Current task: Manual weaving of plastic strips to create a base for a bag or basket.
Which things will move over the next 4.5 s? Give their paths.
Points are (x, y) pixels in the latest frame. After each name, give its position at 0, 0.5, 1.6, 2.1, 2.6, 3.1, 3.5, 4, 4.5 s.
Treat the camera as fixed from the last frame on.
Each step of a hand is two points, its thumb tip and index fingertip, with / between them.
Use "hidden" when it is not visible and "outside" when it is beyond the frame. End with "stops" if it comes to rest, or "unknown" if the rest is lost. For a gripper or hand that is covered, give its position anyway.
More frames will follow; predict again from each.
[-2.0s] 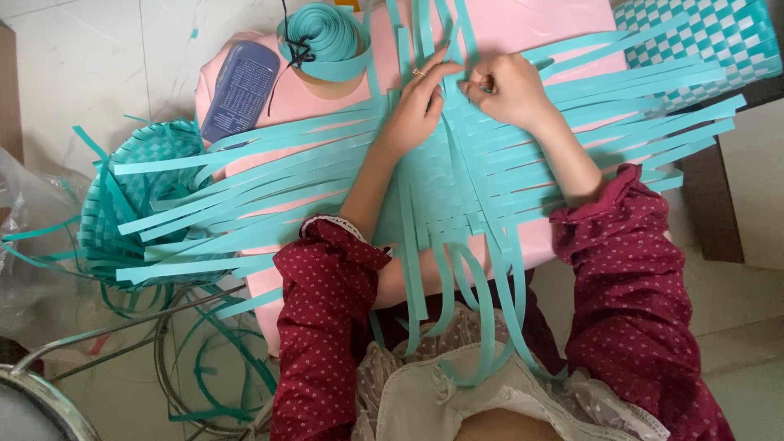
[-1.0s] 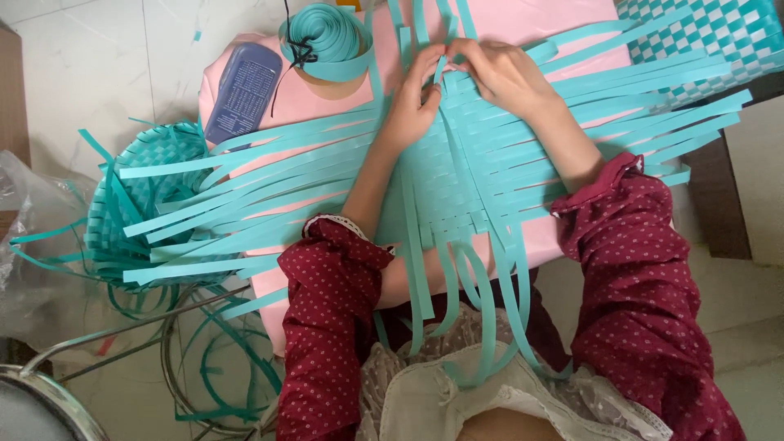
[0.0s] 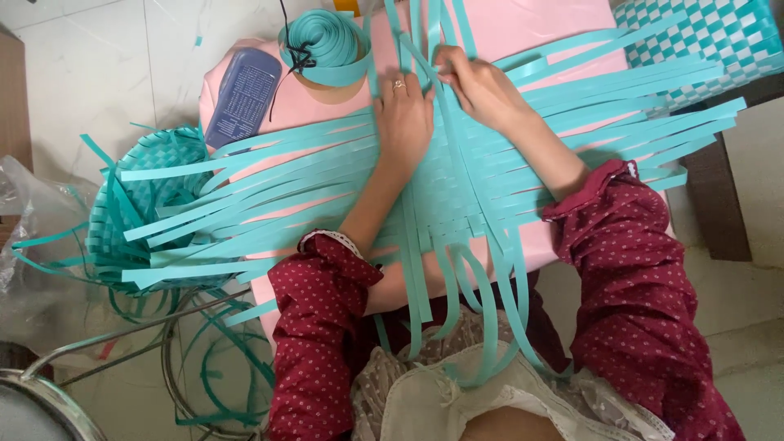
left hand: (431, 89)/(414, 88) (419, 87)/(410, 99) (292, 130)/(292, 143) (300, 136)/(288, 141) (279, 148)/(271, 139) (317, 140)/(307, 122) (318, 140)/(306, 133) (318, 142)/(310, 143) (329, 150)/(313, 151)
right hand: (445, 74)/(444, 62) (471, 56)/(476, 37) (476, 49)/(476, 30) (400, 119)/(386, 97) (400, 118)/(388, 103) (396, 127)/(398, 114) (449, 64)/(435, 62) (451, 63)/(437, 66) (463, 58)/(446, 56)

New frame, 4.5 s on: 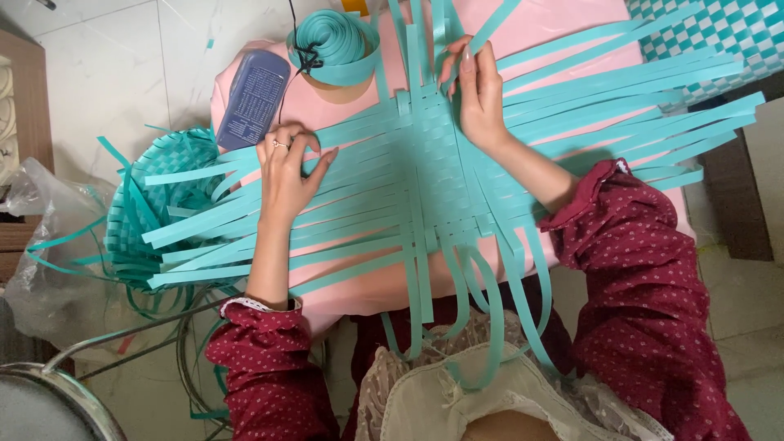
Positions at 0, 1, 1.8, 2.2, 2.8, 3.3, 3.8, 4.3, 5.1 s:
left hand: (333, 150)/(317, 151) (337, 160)/(347, 138) (333, 149)/(321, 146) (332, 150)/(332, 138) (338, 147)/(315, 133) (185, 166)/(167, 164) (235, 226)/(220, 206) (219, 171)/(228, 201) (245, 150)/(245, 156)
right hand: (467, 56)/(450, 54) (465, 57)/(448, 56) (425, 82)/(426, 92) (426, 80)/(430, 91) (424, 83)/(433, 96) (420, 88)/(427, 95) (404, 109)/(417, 94) (405, 106)/(421, 94) (410, 112)/(416, 81)

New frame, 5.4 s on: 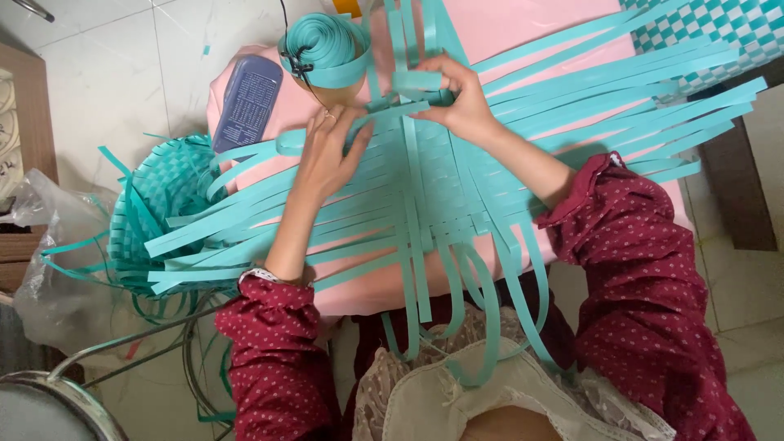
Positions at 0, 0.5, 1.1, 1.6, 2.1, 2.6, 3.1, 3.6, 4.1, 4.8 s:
left hand: (360, 134)/(364, 119) (348, 116)/(355, 103) (395, 126)/(380, 130) (385, 126)/(375, 138) (384, 131)/(374, 140) (385, 121)/(381, 126) (381, 125)/(381, 134) (377, 132)/(395, 151) (390, 128)/(384, 132) (396, 126)/(389, 96)
right hand: (411, 115)/(415, 81) (427, 115)/(430, 112) (424, 116)/(432, 109) (424, 115)/(433, 110) (423, 115)/(433, 108) (422, 115)/(432, 109) (420, 114)/(432, 110) (420, 116)/(433, 110) (419, 115)/(434, 110) (411, 119)/(406, 93)

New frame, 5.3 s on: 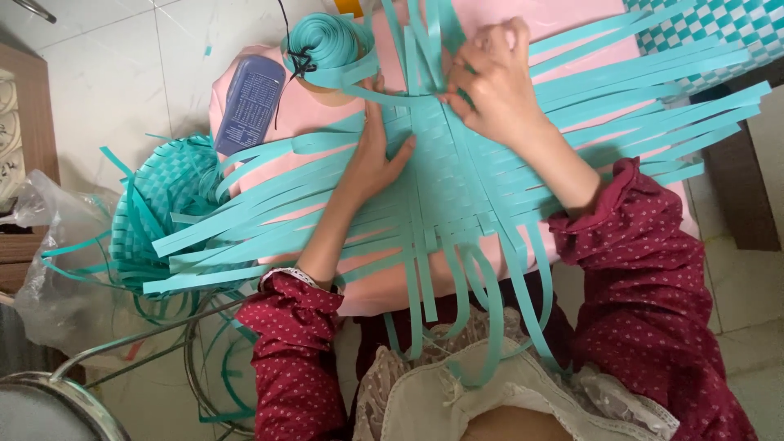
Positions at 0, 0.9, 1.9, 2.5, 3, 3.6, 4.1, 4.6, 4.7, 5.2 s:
left hand: (414, 133)/(372, 79) (428, 147)/(370, 88) (427, 149)/(395, 99) stops
right hand: (439, 92)/(454, 86) (424, 122)/(445, 103) (442, 100)/(455, 100) (430, 108)/(449, 105) (460, 84)/(472, 84) (431, 113)/(460, 110) (576, 14)/(581, 9) (561, 1)/(564, 20) (532, 12)/(534, 25) (518, 27)/(511, 20)

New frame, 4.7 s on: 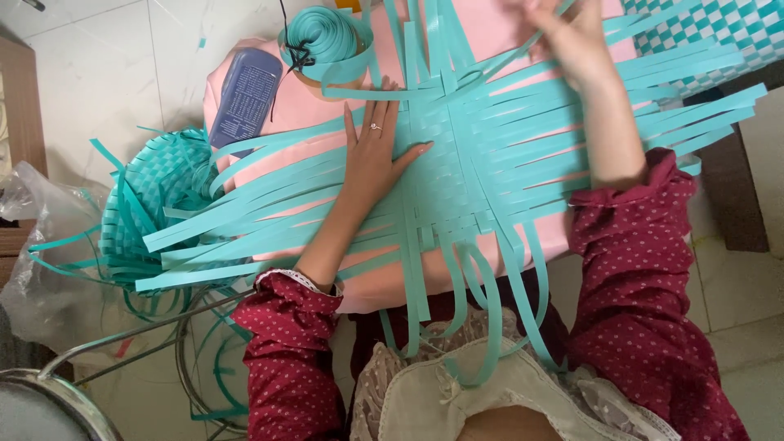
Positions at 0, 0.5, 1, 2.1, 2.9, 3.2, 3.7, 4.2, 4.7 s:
left hand: (430, 142)/(397, 89) (429, 144)/(395, 92) (428, 144)/(395, 96) (384, 221)/(374, 167) (366, 257)/(349, 234) (366, 256)/(348, 234) (359, 254)/(347, 243) (350, 247)/(344, 247) (332, 257)/(329, 229)
right hand: (536, 11)/(537, 24) (521, 26)/(515, 19) (509, 63)/(499, 40) (420, 198)/(410, 176) (405, 255)/(391, 256) (408, 253)/(396, 255) stops

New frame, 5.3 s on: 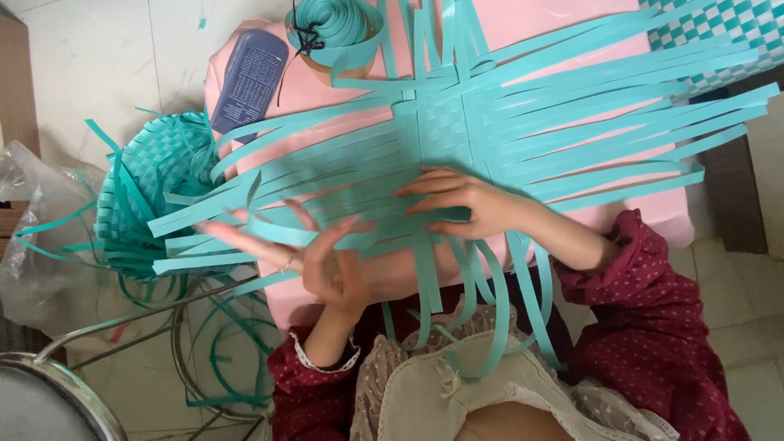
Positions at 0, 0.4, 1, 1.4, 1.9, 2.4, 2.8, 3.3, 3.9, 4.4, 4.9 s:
left hand: (346, 242)/(340, 221) (354, 216)/(285, 215) (387, 216)/(418, 199) (355, 237)/(376, 201) (367, 222)/(369, 239) (389, 222)/(388, 234) (422, 218)/(415, 232) (423, 218)/(418, 230) (427, 214)/(422, 225) (444, 212)/(434, 195) (422, 249)/(424, 213)
right hand: (426, 230)/(403, 218) (436, 190)/(418, 187) (438, 220)/(427, 172) (415, 217)/(405, 221) (440, 210)/(411, 211) (418, 171)/(413, 171) (422, 155)/(434, 173) (421, 156)/(437, 175) (422, 155)/(434, 173) (420, 168)/(434, 173) (442, 200)/(429, 171)

